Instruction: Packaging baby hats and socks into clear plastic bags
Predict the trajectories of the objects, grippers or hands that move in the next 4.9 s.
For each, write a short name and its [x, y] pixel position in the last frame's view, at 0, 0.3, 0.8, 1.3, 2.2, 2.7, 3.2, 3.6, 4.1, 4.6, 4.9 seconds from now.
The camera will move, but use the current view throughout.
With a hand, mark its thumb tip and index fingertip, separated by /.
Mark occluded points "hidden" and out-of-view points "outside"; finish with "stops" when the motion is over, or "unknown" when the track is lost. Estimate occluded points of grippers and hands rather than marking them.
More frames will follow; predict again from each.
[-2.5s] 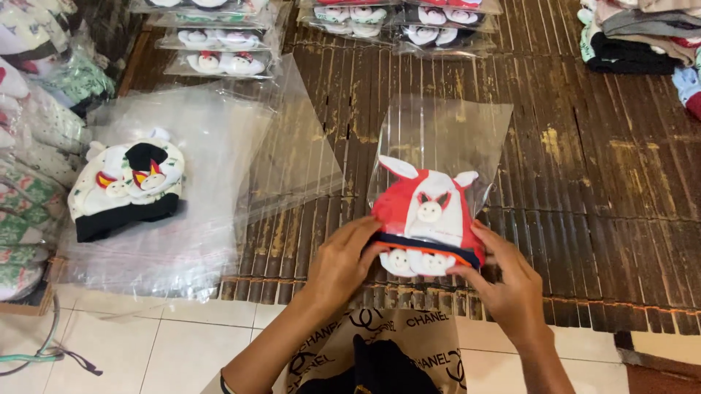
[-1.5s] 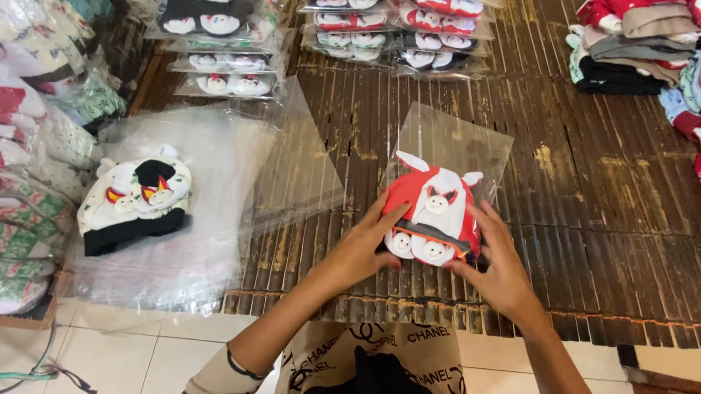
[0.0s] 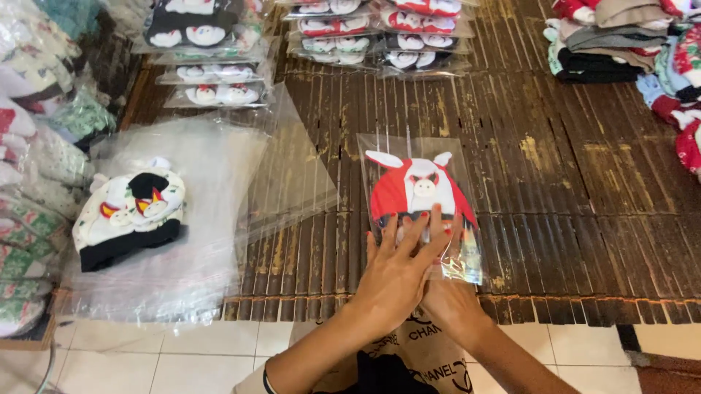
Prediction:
red bunny hat with navy brim and matching socks: [421, 197] [417, 186] [415, 188] [418, 183] [409, 182] [409, 179] [339, 96] [336, 100] [341, 94] [328, 106] [328, 106]
clear plastic bag: [419, 206] [419, 205] [418, 209] [418, 201] [409, 182] [409, 178] [339, 93] [336, 99] [341, 94] [328, 104] [328, 104]
stack of baby hats and socks: [608, 38] [608, 38] [608, 38] [608, 38] [608, 38] [608, 38] [608, 38] [608, 38] [608, 38] [619, 76] [618, 70]
red heart-print hat with tan brim: hidden hidden hidden hidden hidden hidden hidden hidden hidden [616, 35] [601, 33]
left hand: [425, 271]/[447, 231] [419, 267]/[432, 234] [362, 230]/[363, 238] [359, 219]/[359, 219] [358, 225]/[348, 216] [374, 189]/[360, 178] [306, 109]/[299, 94] [299, 104]/[301, 92] [377, 136]/[384, 119] [589, 105]/[624, 36] [590, 75]/[627, 38]
right hand: [410, 261]/[415, 231] [407, 270]/[403, 240] [506, 228]/[490, 239] [488, 221]/[486, 223] [473, 215]/[467, 216] [460, 187]/[463, 180] [389, 126]/[384, 105] [378, 125]/[375, 109] [455, 135]/[459, 121] [560, 128]/[558, 124] [554, 126]/[553, 109]

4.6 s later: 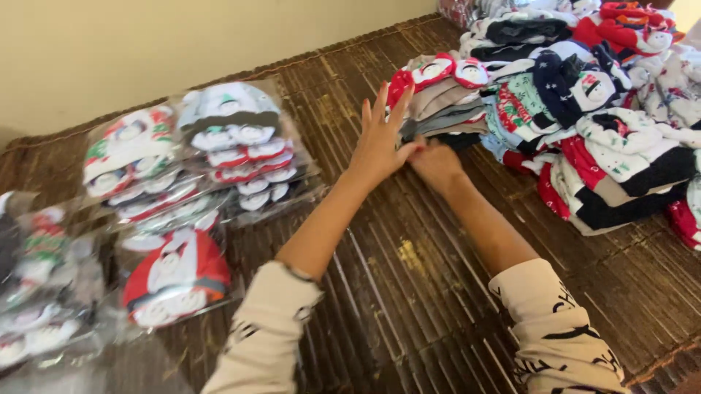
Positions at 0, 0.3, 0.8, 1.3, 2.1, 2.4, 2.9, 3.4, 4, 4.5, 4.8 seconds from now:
stack of baby hats and socks: [440, 98] [435, 96] [443, 116] [468, 213] [462, 282] [467, 290] [467, 284] stops
red heart-print hat with tan brim: [407, 83] [398, 79] [411, 102] [424, 228] [429, 348] [457, 248] outside outside outside outside outside
red baby sock with snowman face: [434, 70] [429, 65] [437, 85] [455, 208] [445, 287] [359, 329] [256, 379] outside outside [305, 357] outside
red baby sock with snowman face: [471, 72] [465, 67] [479, 87] [519, 225] hidden hidden hidden outside outside stops
left hand: [422, 145]/[412, 85] [415, 109]/[424, 72] [419, 132]/[433, 90] [430, 261]/[456, 218] [421, 317]/[430, 304] [403, 314]/[397, 271] [206, 356]/[255, 355] outside/[203, 368] outside outside outside
right hand: [420, 156]/[417, 152] [414, 157]/[405, 142] [428, 182]/[420, 177] [445, 297]/[434, 290] [471, 327]/[445, 248] [479, 205]/[462, 172] [293, 389]/[273, 375] [328, 365]/[335, 340] [309, 381]/[283, 359] [331, 338]/[323, 333] [337, 382]/[326, 371]

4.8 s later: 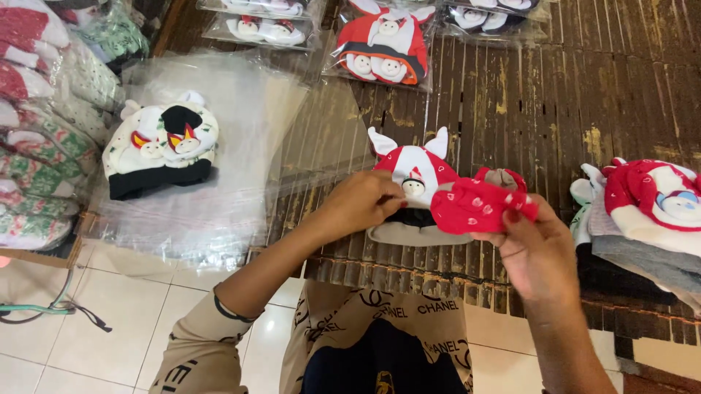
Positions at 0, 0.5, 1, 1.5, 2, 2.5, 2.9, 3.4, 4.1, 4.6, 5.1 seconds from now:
red baby sock with snowman face: [478, 208] [437, 221] [396, 235] [396, 241] [400, 250] [400, 250] [400, 250] [411, 239] [396, 242] [392, 246] [390, 249]
red baby sock with snowman face: [501, 182] [501, 182] [501, 182] [501, 182] [506, 190] [454, 248] [434, 234] [443, 245] [442, 245] [443, 248] [437, 253]
left hand: [394, 205]/[397, 202] [411, 204]/[416, 199] [377, 240]/[388, 219] [379, 239]/[386, 219] [418, 228]/[423, 220] [418, 208]/[421, 208] [427, 214]/[427, 211] [404, 248]/[403, 246] [381, 264]/[386, 260] [372, 267]/[379, 264] [372, 270]/[378, 266]
right hand: [512, 216]/[510, 201] [395, 234]/[396, 228] [403, 247]/[407, 245] [420, 267]/[411, 253] [506, 211]/[505, 192] [454, 272]/[447, 270] [429, 246]/[422, 233] [477, 270]/[463, 249] [437, 264]/[435, 247] [434, 274]/[433, 256] [431, 282]/[431, 266]

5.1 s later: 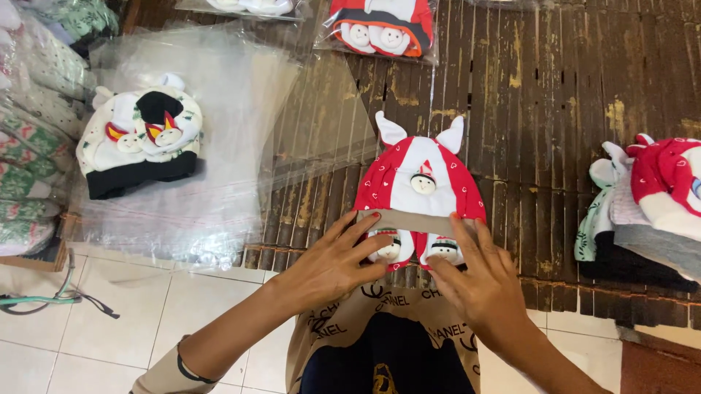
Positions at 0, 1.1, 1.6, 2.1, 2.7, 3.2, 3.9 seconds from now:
red heart-print hat with tan brim: [422, 184] [441, 152] [447, 155] [447, 155] [447, 155] [449, 150] [465, 175]
red baby sock with snowman face: [390, 247] [418, 215] stops
red baby sock with snowman face: [441, 251] [481, 218] stops
clear plastic bag: [318, 118] [312, 110] [341, 129] [339, 146] [342, 131] [432, 77] [464, 118]
left hand: [371, 268]/[377, 264] [314, 159]/[307, 128] [351, 145]/[361, 142] [407, 199]/[380, 148] [350, 178]/[357, 175] [427, 118]/[444, 124] [444, 191]/[450, 170]
right hand: [434, 277]/[434, 260] [494, 193]/[487, 160] [422, 180]/[415, 158] [411, 174]/[410, 175] [423, 177]/[421, 170] [473, 186]/[495, 167] [513, 194]/[519, 184]

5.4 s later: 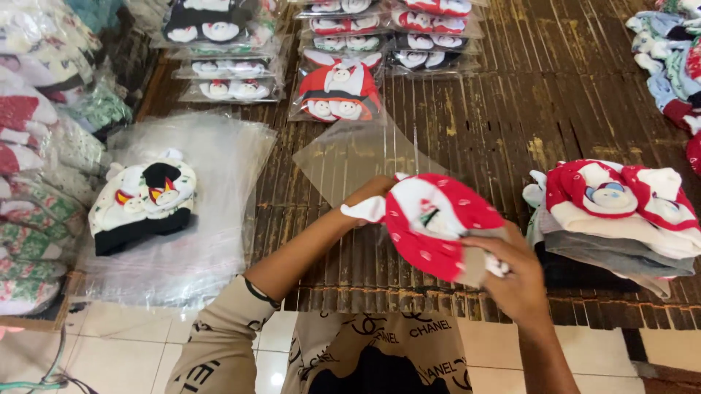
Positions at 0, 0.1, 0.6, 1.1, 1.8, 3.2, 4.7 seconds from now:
red heart-print hat with tan brim: [440, 228] [435, 227] [430, 224] [418, 222] [417, 206] [406, 206] [382, 214]
red baby sock with snowman face: hidden hidden hidden hidden hidden [407, 257] [364, 260]
red baby sock with snowman face: [496, 264] [481, 257] [468, 242] [454, 240] [440, 242] [431, 238] [399, 256]
clear plastic bag: [361, 162] [360, 158] [358, 160] [354, 163] [362, 176] [368, 172] [371, 177]
left hand: [397, 202]/[400, 203] [401, 189]/[398, 201] [391, 186]/[411, 159] [393, 189]/[409, 174] [421, 227]/[433, 194] [386, 259]/[399, 224] [361, 277]/[363, 235]
right hand: [472, 269]/[465, 241] [466, 270]/[451, 240] [456, 252]/[443, 229] [440, 246]/[429, 226] [426, 238]/[423, 223] [440, 230]/[435, 198] [410, 278]/[409, 233]

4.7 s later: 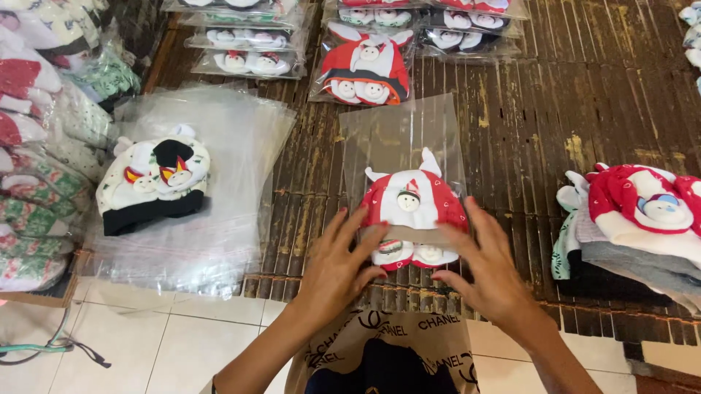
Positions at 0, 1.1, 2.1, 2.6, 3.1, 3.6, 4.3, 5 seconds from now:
red heart-print hat with tan brim: [413, 206] [411, 193] [395, 158] [401, 155] [407, 149] [402, 173] [404, 162] [379, 40]
red baby sock with snowman face: [391, 254] hidden [381, 194] [386, 193] [385, 178] [380, 206] [373, 191] [354, 64]
red baby sock with snowman face: [434, 254] hidden [421, 193] [426, 188] [430, 179] [420, 210] [414, 210] [386, 77]
clear plastic bag: [403, 166] [399, 171] [398, 180] [404, 184] [405, 170] [400, 173] [405, 172] [379, 45]
left hand: [384, 269]/[389, 227] [422, 242]/[437, 211] [372, 243]/[373, 223] [355, 209]/[351, 207] [351, 199]/[350, 196] [338, 216]/[344, 219] [359, 188]/[350, 163] [336, 69]/[345, 50]
right hand: [436, 273]/[438, 227] [427, 244]/[415, 249] [460, 279]/[449, 275] [477, 188]/[473, 189] [479, 184]/[470, 184] [469, 228]/[461, 224] [452, 195]/[463, 168] [423, 64]/[413, 48]

